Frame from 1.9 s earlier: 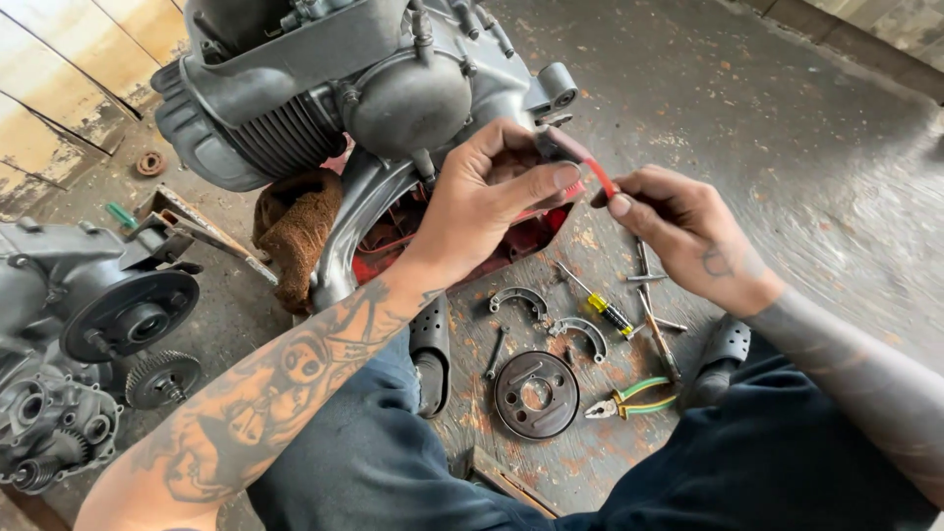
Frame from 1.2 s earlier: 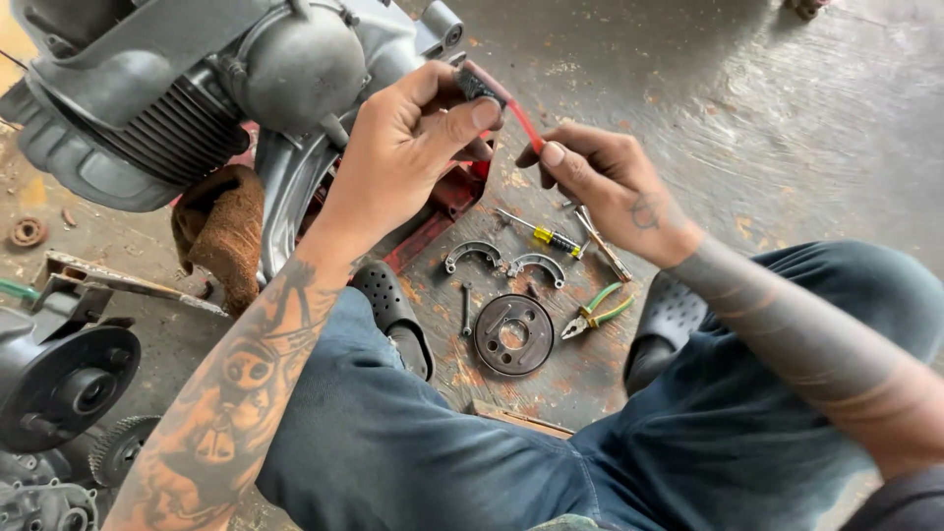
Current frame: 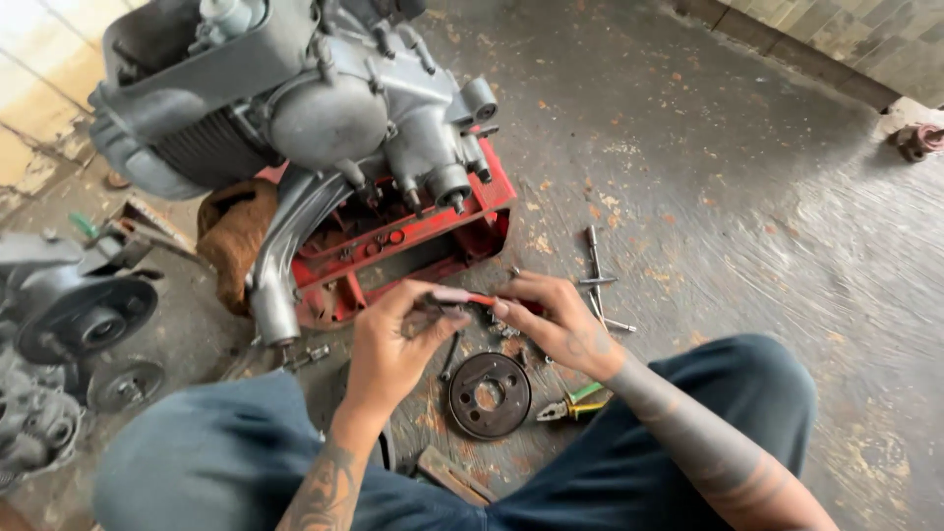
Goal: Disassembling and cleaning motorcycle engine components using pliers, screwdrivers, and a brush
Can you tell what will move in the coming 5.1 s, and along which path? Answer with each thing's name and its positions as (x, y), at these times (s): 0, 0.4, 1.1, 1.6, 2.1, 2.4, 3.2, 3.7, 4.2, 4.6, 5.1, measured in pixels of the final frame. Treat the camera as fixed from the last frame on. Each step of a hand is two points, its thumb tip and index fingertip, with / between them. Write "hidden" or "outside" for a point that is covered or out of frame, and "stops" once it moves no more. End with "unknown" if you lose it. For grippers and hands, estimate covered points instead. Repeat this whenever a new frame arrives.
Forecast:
red-handled toothbrush: (484, 301) (486, 298) (466, 321) (441, 330) (456, 302) (494, 291) (503, 290) (485, 309) (491, 290) (482, 299) (493, 285)
small metal sleeve bushing: (438, 304) (444, 293) (343, 326) (378, 328) (401, 308) (424, 303) (442, 299) (437, 302) (439, 301) (438, 291) (434, 288)
left hand: (472, 316)/(452, 296) (456, 308)/(450, 289) (364, 339)/(353, 313) (399, 344)/(381, 317) (425, 334)/(410, 299) (442, 328)/(426, 291) (452, 322)/(446, 287) (448, 324)/(445, 289) (449, 322)/(447, 284) (444, 316)/(444, 273) (443, 312)/(442, 263)
right hand: (497, 307)/(487, 302) (496, 308)/(490, 306) (472, 331)/(464, 334) (447, 326)/(442, 323) (464, 314)/(460, 305) (491, 302)/(481, 293) (521, 297)/(514, 280) (504, 308)/(495, 287) (502, 297)/(494, 279) (502, 303)/(493, 284) (505, 294)/(499, 279)

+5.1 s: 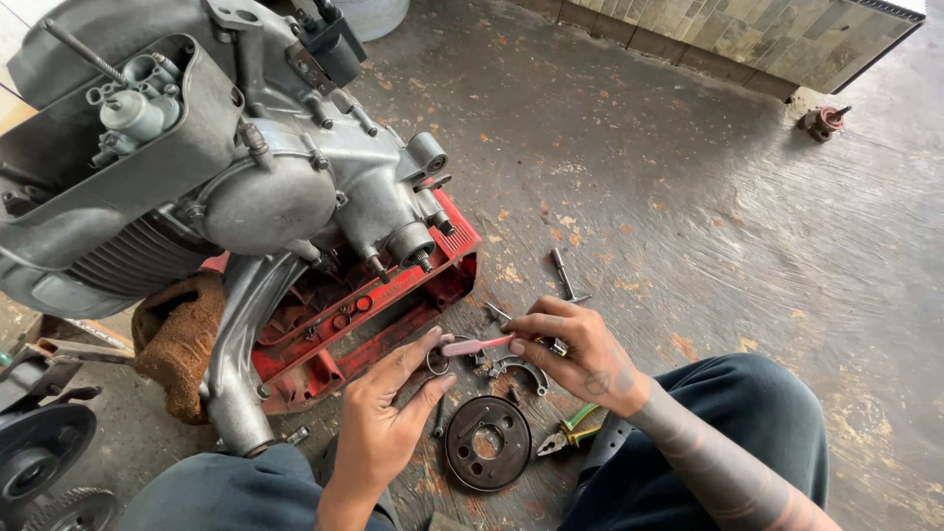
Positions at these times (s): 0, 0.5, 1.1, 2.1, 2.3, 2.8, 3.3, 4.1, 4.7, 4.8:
red-handled toothbrush: (499, 342) (495, 359) (498, 354) (485, 356) (481, 360) (483, 360) (482, 372) (482, 378) (481, 371) (491, 350)
left hand: (451, 385)/(441, 330) (457, 391)/(444, 349) (457, 389)/(449, 347) (450, 389)/(432, 347) (446, 390)/(436, 358) (441, 393)/(435, 360) (451, 397)/(438, 357) (445, 400)/(431, 359) stops
right hand: (513, 350)/(503, 334) (514, 363)/(503, 342) (508, 359)/(497, 360) (500, 365)/(490, 361) (497, 367)/(487, 363) (506, 362)/(493, 349) (505, 369)/(493, 354) (500, 377)/(489, 367) (500, 373)/(488, 362) (505, 362)/(494, 353)

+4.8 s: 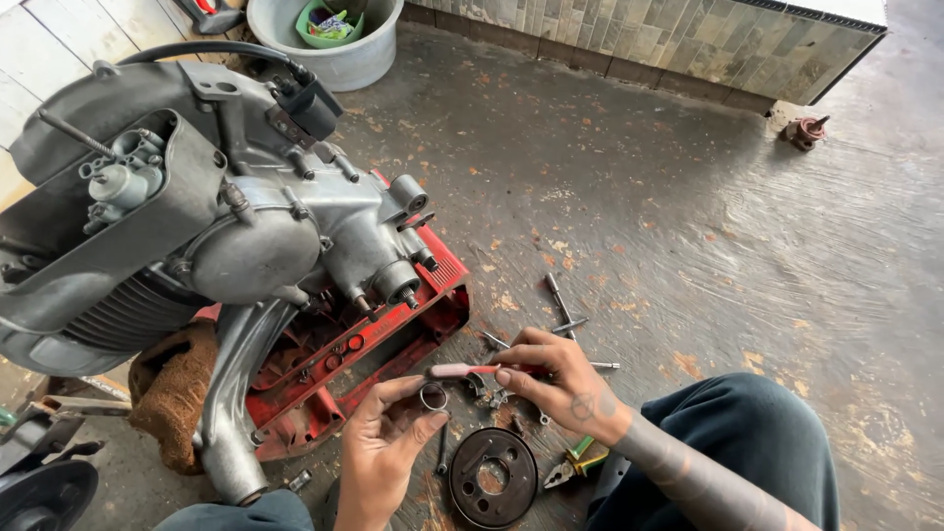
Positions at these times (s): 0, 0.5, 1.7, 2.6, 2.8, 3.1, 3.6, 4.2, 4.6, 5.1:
red-handled toothbrush: (482, 370) (479, 382) (496, 366) (502, 331) (512, 330) (479, 340) (478, 247) (456, 233) (453, 230) (448, 222)
small metal sleeve bushing: (432, 395) (433, 395) (432, 375) (430, 363) (446, 377) (463, 369) (462, 266) (439, 257) (439, 254) (434, 245)
left hand: (440, 424)/(425, 387) (442, 420)/(427, 383) (444, 393)/(430, 361) (442, 386)/(431, 356) (464, 389)/(453, 358) (467, 384)/(467, 357) (405, 288)/(401, 258) (422, 268)/(409, 240) (422, 257)/(412, 235) (418, 256)/(413, 232)
right hand: (496, 382)/(486, 373) (495, 385)/(488, 378) (510, 376)/(501, 369) (517, 344)/(505, 343) (490, 374)/(483, 352) (471, 375)/(474, 371) (463, 267)/(463, 271) (444, 256)/(445, 255) (443, 252)/(443, 249) (437, 243)/(438, 243)

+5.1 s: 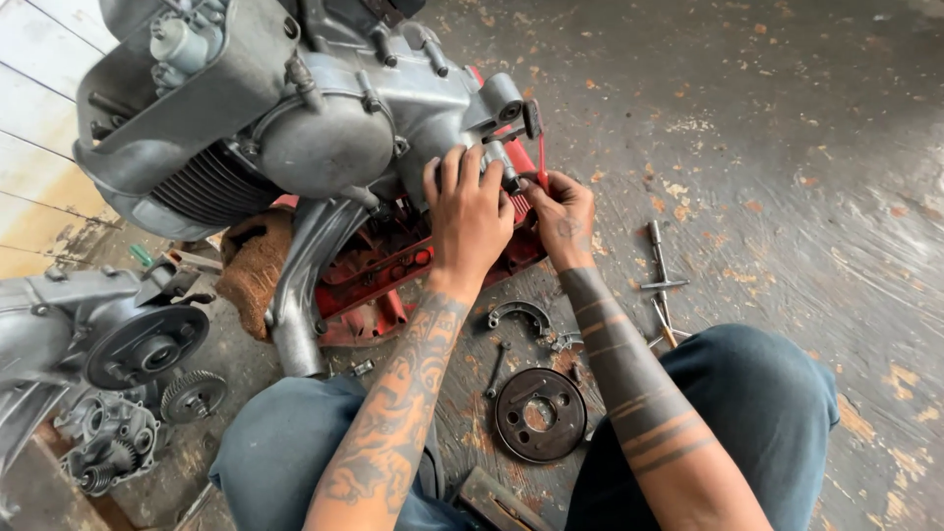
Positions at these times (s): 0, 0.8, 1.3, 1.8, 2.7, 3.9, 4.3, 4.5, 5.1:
left hand: (499, 196)/(497, 168) (500, 191)/(504, 164) (501, 190)/(508, 167) (499, 188)/(504, 172) (505, 185)/(508, 174) (501, 182)/(505, 135) (497, 185)/(500, 133) (496, 184)/(500, 136) (493, 187)/(498, 165)

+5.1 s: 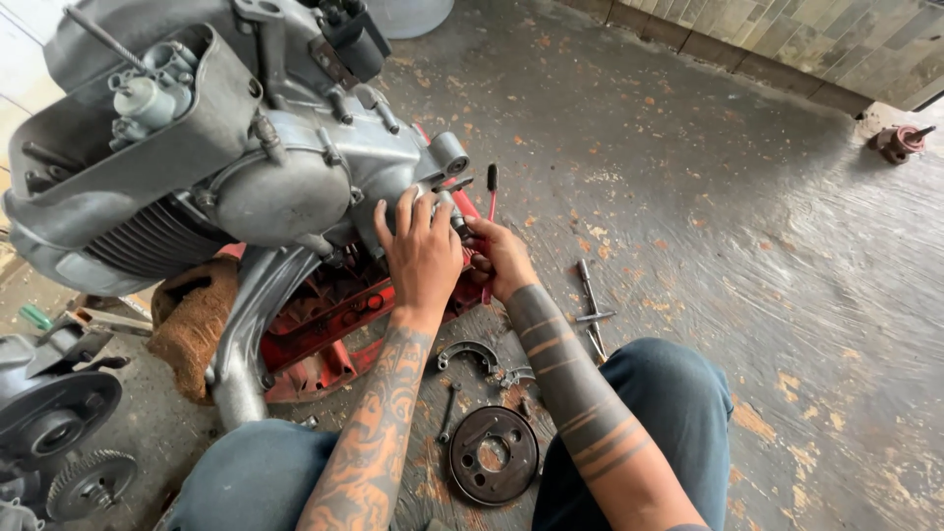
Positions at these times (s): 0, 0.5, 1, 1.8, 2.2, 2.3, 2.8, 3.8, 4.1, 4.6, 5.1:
red-handled toothbrush: (491, 218) (491, 219) (489, 231) (612, 257) (630, 289) (637, 296) (622, 305) (596, 314) (580, 357) (596, 418) (556, 405)
left hand: (443, 229)/(448, 209) (445, 233)/(453, 218) (459, 256)/(461, 236) (439, 276)/(443, 259) (446, 276)/(448, 256) (444, 274)/(444, 256) (446, 269)/(443, 262) (443, 268)/(441, 264) (432, 255)/(437, 241) (428, 244)/(437, 237) (424, 285)/(434, 274)
right hand: (467, 217)/(469, 232) (465, 219)/(471, 234) (463, 227)/(456, 235) (605, 235)/(591, 242) (616, 279)/(603, 281) (622, 287)/(608, 287) (605, 298)/(596, 298) (577, 318)/(575, 320) (579, 375)/(570, 374) (599, 447)/(595, 445) (570, 410)/(575, 410)

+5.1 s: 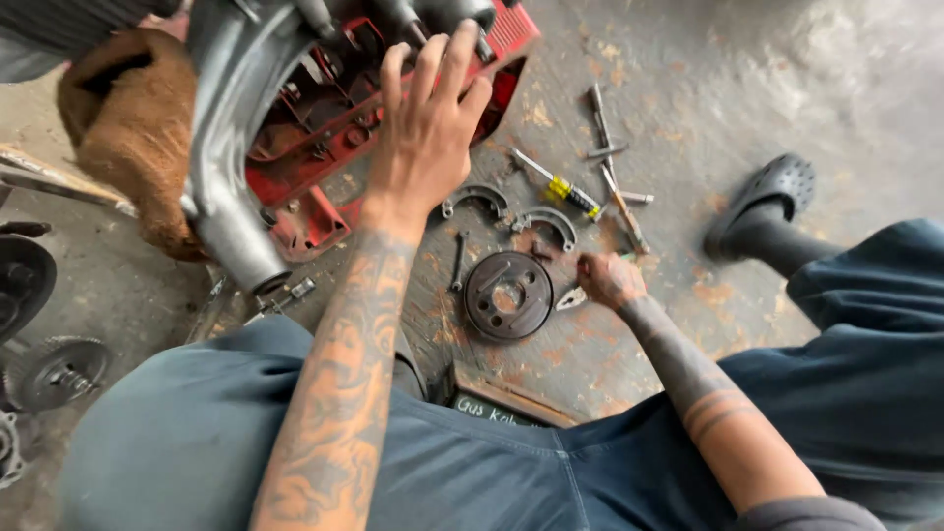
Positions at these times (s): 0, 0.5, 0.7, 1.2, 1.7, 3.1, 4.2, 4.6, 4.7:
red-handled toothbrush: (568, 265) (557, 252) (567, 255) (596, 234) (544, 256) (516, 276) (511, 273) (542, 268) (559, 259)
left hand: (456, 96)/(472, 78) (431, 276)/(443, 251) (428, 272)/(438, 251) (441, 262)/(450, 243) (411, 301)/(415, 292) (401, 288)/(399, 272) (445, 207)/(429, 214) (479, 338)/(475, 323) (463, 339)/(461, 324)
right hand: (584, 268)/(588, 269) (565, 268)/(563, 266) (570, 268)/(569, 264) (592, 251)/(589, 249) (546, 261)/(548, 263) (524, 285)/(527, 270) (515, 283)/(522, 282) (543, 275)/(550, 275) (558, 269)/(563, 262)

